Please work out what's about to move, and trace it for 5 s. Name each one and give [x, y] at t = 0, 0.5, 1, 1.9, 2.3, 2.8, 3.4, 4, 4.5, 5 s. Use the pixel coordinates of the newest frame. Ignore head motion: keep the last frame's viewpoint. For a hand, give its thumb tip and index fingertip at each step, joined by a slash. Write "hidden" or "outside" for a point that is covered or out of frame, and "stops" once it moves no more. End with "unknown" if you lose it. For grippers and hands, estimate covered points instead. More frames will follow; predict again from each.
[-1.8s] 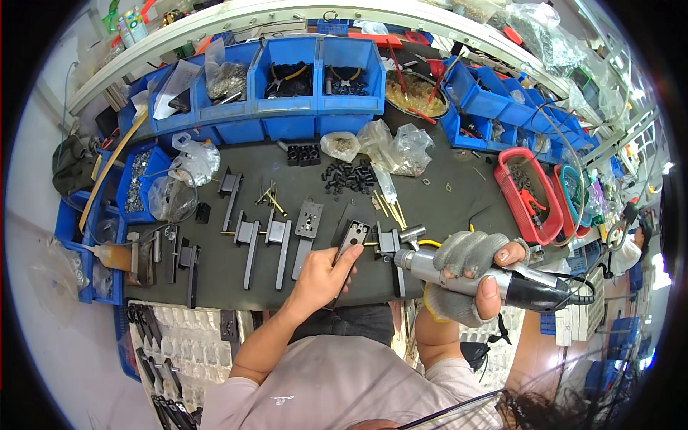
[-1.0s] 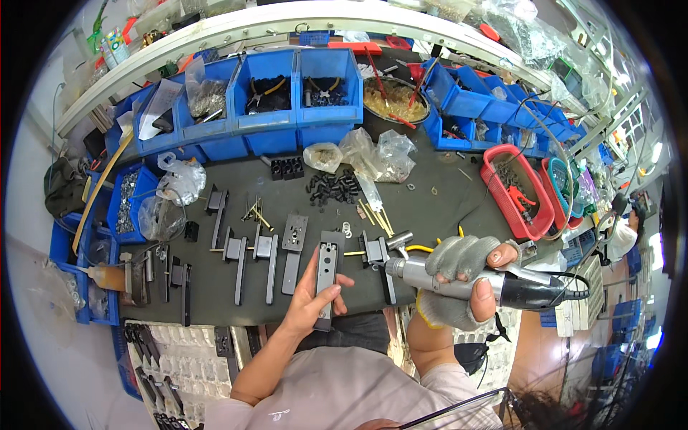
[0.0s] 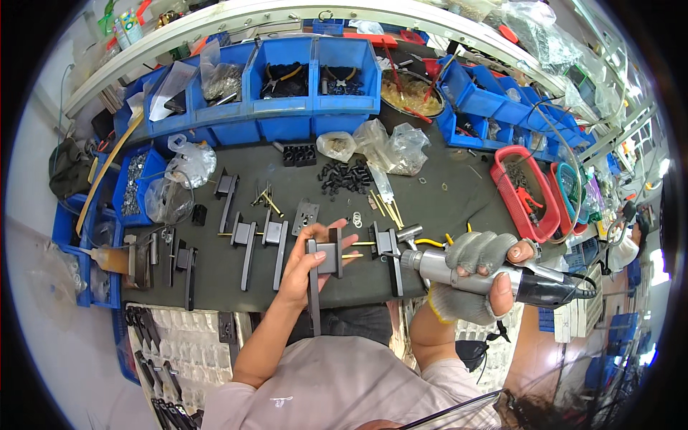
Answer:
dark grey door handle assembly: [320, 269] [339, 286] [345, 290] [346, 292] [343, 292] [343, 290] [344, 291] [357, 285] [355, 289] [350, 264]
silver and black electric screwdriver: [498, 279] [465, 272] [433, 257] [422, 257] [442, 248] [480, 180] [435, 163] stops
left hand: [328, 256]/[334, 222] [350, 254]/[346, 253] [358, 263]/[361, 253] [357, 264]/[361, 253] [351, 265]/[358, 256] [339, 263]/[347, 257] [339, 267]/[353, 256] [355, 269]/[349, 251] [353, 282]/[348, 263] [353, 257]/[340, 241]
right hand: [504, 280]/[516, 248] [493, 280]/[506, 247] [462, 280]/[474, 249] [427, 261]/[446, 236] [440, 244]/[455, 222] [452, 176]/[463, 174] [359, 267]/[364, 259] [362, 259]/[366, 255] [359, 270]/[362, 268] [367, 272]/[373, 271]

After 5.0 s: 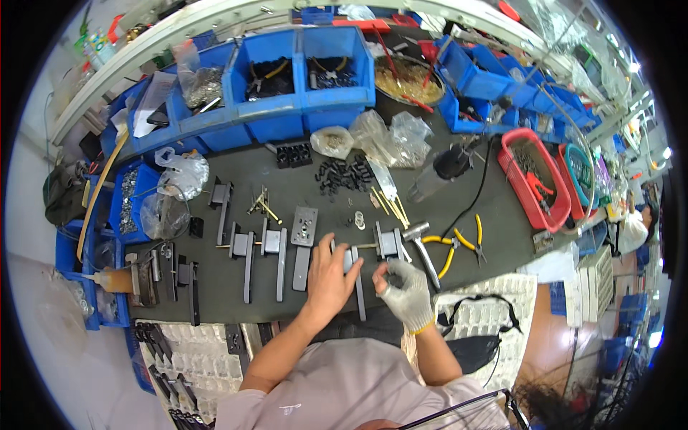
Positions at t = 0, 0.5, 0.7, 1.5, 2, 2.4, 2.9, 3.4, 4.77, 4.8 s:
dark grey door handle assembly: [356, 271] [357, 261] [357, 261] [357, 261] [357, 261] [357, 261] [357, 261] [357, 261] [341, 294] [341, 295]
silver and black electric screwdriver: [441, 172] [441, 172] [441, 172] [482, 222] [500, 286] [477, 285] [471, 289] [465, 287] [472, 283] [469, 282]
left hand: [359, 262]/[345, 246] [353, 294]/[358, 298] [357, 297]/[360, 300] [352, 278]/[355, 285] [354, 255]/[363, 264] [356, 257]/[364, 269] [355, 258]/[363, 269] [355, 259]/[365, 270] [344, 266]/[348, 256] [344, 267]/[348, 257]
right hand: [375, 280]/[380, 277] [368, 301]/[372, 294] [369, 306]/[375, 297] [457, 220]/[451, 193] [477, 308]/[462, 259] [456, 293]/[445, 251] [451, 303]/[440, 261] [450, 299]/[437, 257] [470, 297]/[457, 251] [466, 292]/[454, 250]

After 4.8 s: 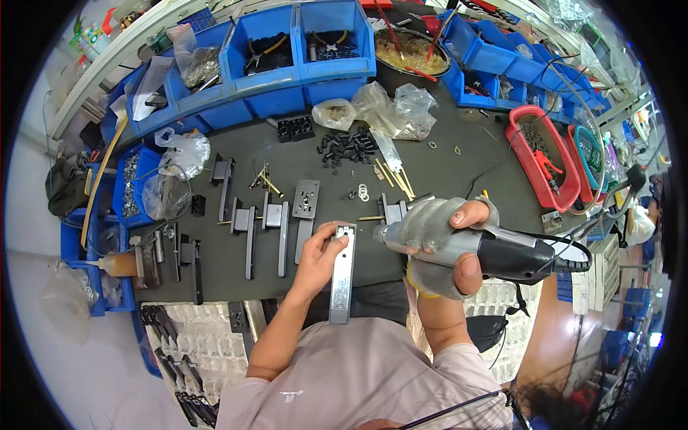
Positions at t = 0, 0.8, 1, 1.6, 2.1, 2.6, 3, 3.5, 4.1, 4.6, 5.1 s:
dark grey door handle assembly: [343, 270] [349, 276] [351, 275] [355, 278] [352, 278] [352, 280] [346, 274] [354, 283] [357, 263] [362, 248] [362, 248]
silver and black electric screwdriver: [471, 248] [452, 247] [456, 249] [457, 253] [466, 251] [454, 137] stops
left hand: [346, 241]/[350, 230] [352, 243]/[359, 231] [352, 241]/[359, 231] [352, 242]/[361, 235] [350, 241]/[360, 234] [347, 248]/[360, 244] [337, 239]/[353, 233] [351, 248]/[360, 238] [365, 240]/[351, 225] [367, 253]/[375, 253] [352, 252]/[356, 256]
right hand: [469, 263]/[456, 217] [444, 262]/[433, 216] [449, 262]/[438, 218] [447, 266]/[437, 221] [460, 261]/[447, 210] [426, 135]/[432, 131] [402, 204]/[415, 190] [362, 249]/[365, 241] [378, 247]/[386, 244] [375, 257]/[385, 252] [435, 190]/[468, 165]

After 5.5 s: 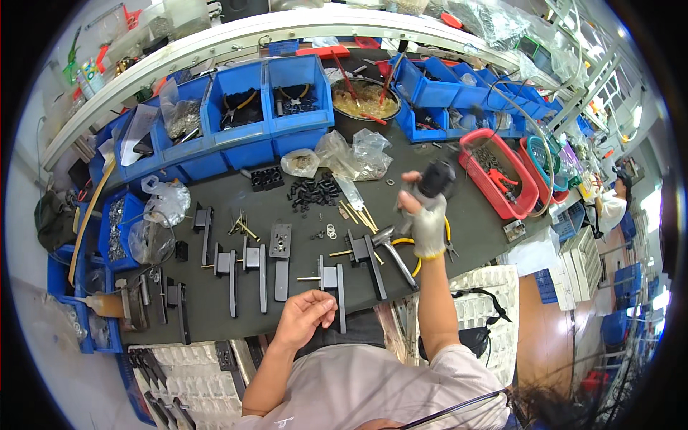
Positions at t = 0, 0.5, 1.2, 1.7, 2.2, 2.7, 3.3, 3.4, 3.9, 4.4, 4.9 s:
silver and black electric screwdriver: [428, 189] [389, 287] [393, 275] [401, 280] [397, 275] [415, 283] [434, 289] [437, 288] [442, 286] [436, 289] [455, 313]
left hand: [327, 300]/[332, 303] [325, 287]/[335, 289] [335, 287]/[343, 293] [333, 281]/[341, 288] [327, 266]/[335, 274] [327, 269]/[335, 274] [327, 271]/[341, 280] [329, 271]/[341, 279] [333, 267]/[344, 275] [321, 269]/[331, 283] [309, 266]/[317, 286]
right hand: [401, 197]/[406, 179] [386, 297]/[384, 258] [396, 293]/[393, 263] [389, 301]/[388, 268] [373, 278]/[377, 247] [383, 280]/[387, 251] [400, 274]/[402, 246] [403, 274]/[404, 245] [410, 274]/[410, 243] [403, 278]/[405, 244] [404, 304]/[407, 266]

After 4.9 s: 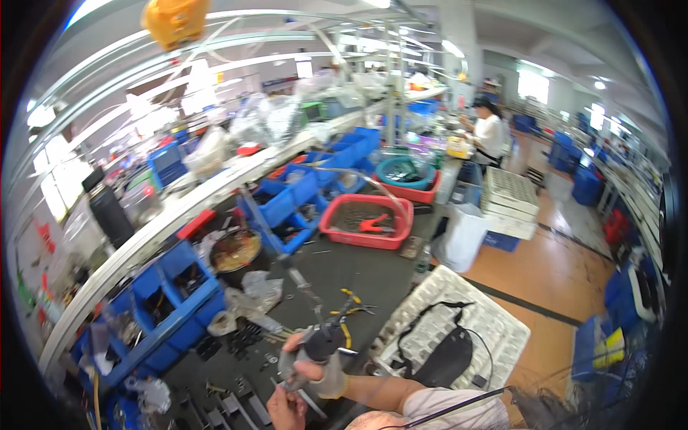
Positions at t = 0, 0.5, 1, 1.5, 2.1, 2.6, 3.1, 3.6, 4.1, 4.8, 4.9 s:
silver and black electric screwdriver: [312, 353] [296, 340] [274, 331] [314, 322] [303, 320] [283, 327] [276, 334] [275, 335] [281, 318] [266, 304] [268, 312]
left hand: [270, 387]/[286, 397] [269, 362]/[286, 372] [241, 366]/[260, 375] [279, 394]/[267, 388] [302, 386]/[285, 382] [277, 389]/[281, 380] stops
right hand: [298, 367]/[288, 346] [279, 354]/[273, 338] [257, 340]/[253, 326] [294, 334]/[292, 313] [295, 328]/[290, 310] [281, 334]/[273, 317] [269, 343]/[264, 325] [269, 346]/[263, 328] [267, 324]/[268, 307] [254, 309]/[254, 299] [261, 318]/[255, 307]

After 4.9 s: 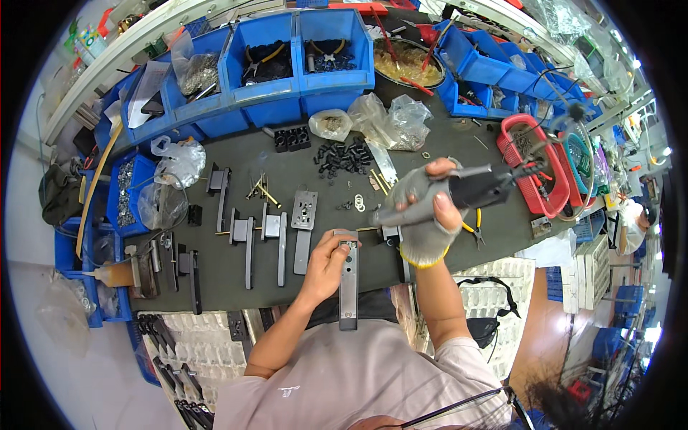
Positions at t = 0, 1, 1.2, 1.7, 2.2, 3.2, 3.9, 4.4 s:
dark grey door handle assembly: [349, 281] [347, 316] stops
silver and black electric screwdriver: [449, 196] [431, 249] [427, 249] [434, 243] [437, 245] [443, 258] stops
left hand: [343, 247]/[356, 245] [353, 283]/[355, 275] [353, 283]/[357, 274] [353, 285]/[356, 275] stops
right hand: [440, 198]/[428, 166] [416, 266]/[404, 226] [414, 262]/[405, 226] [416, 260]/[407, 223] [428, 259]/[413, 222] [434, 273]/[420, 233] [439, 274]/[422, 234] [437, 278]/[422, 237]

